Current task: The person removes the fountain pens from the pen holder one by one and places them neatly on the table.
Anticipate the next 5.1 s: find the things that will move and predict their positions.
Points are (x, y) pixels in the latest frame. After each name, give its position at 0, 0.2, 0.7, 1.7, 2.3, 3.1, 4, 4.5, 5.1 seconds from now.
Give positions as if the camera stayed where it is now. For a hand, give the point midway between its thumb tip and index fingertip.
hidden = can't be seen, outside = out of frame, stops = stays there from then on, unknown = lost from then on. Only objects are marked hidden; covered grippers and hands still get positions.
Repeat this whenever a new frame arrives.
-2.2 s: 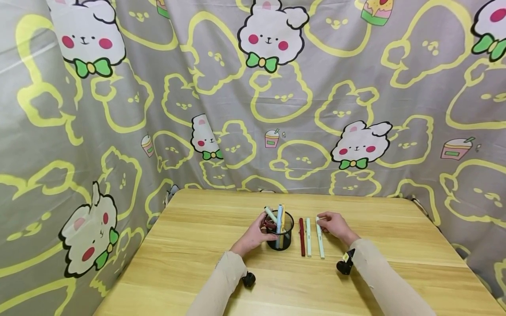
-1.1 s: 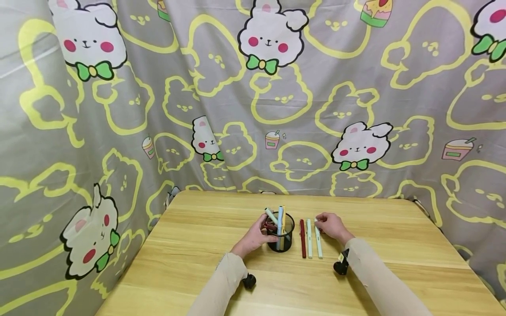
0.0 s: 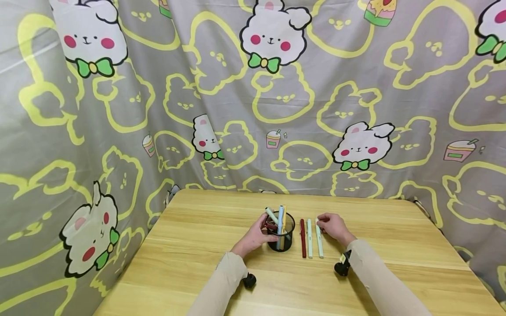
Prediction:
yellow fountain pen: (284, 227) (284, 227) (284, 227) (284, 227) (284, 227) (286, 226) (287, 226) (291, 221) (298, 214)
right hand: (319, 222) (319, 222) (322, 221) (295, 208) (287, 208) (289, 212) (291, 213) (297, 207) (309, 198)

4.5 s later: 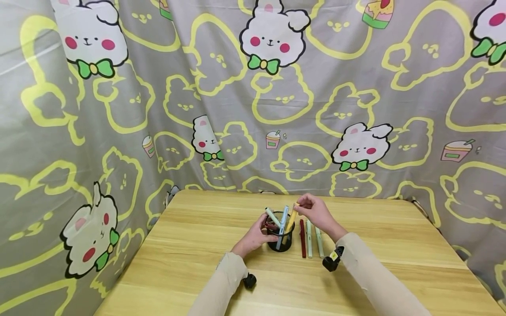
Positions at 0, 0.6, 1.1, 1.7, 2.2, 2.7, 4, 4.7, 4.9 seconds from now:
yellow fountain pen: (291, 221) (297, 214) (308, 210) (326, 219) (336, 227) (339, 234) (334, 237) stops
right hand: (296, 207) (308, 198) (322, 193) (334, 199) (341, 206) (342, 212) (335, 215) (332, 217) (331, 219)

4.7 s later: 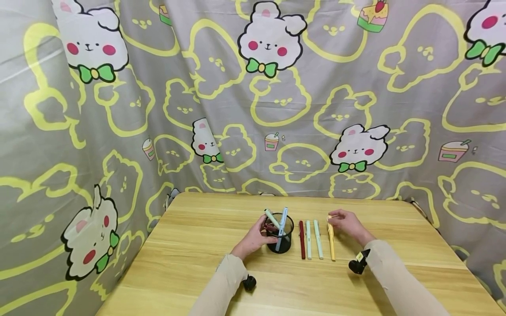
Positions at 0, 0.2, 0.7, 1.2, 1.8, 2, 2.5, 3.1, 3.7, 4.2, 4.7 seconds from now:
right hand: (330, 218) (330, 220) (327, 223) (326, 223) (324, 224) (325, 224) (325, 224) (312, 214) (294, 210) (287, 211) (288, 212)

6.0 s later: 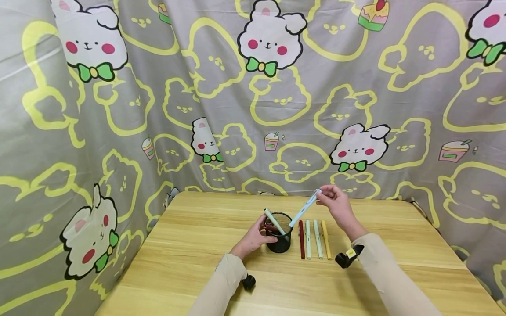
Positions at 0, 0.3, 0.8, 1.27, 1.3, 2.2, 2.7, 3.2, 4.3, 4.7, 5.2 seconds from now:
light blue fountain pen: (305, 208) (316, 209) (334, 219) (344, 229) (344, 229) (340, 236) (338, 236) stops
right hand: (319, 193) (328, 190) (338, 198) (345, 206) (345, 207) (341, 215) (339, 217) (335, 218) (332, 221) stops

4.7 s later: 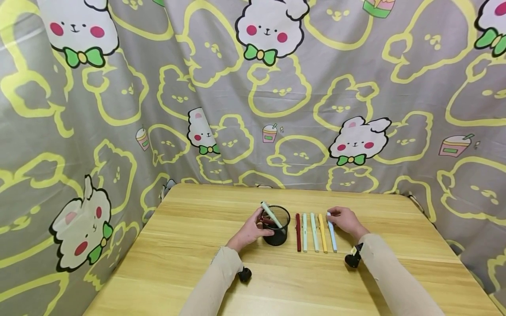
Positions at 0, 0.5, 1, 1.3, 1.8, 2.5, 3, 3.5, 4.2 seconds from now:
right hand: (329, 216) (330, 218) (331, 217) (330, 211) (305, 204) (275, 205) (269, 205) stops

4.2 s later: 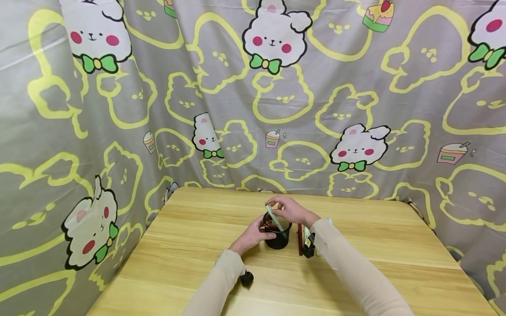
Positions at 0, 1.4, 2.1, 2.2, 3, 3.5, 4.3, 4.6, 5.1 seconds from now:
pale green fountain pen: (276, 220) (283, 223) (285, 222) (285, 221) (296, 206) (318, 208) (343, 223) (346, 230) (344, 234)
right hand: (268, 209) (283, 209) (286, 208) (287, 206) (306, 189) (325, 190) (343, 204) (347, 209) (344, 215)

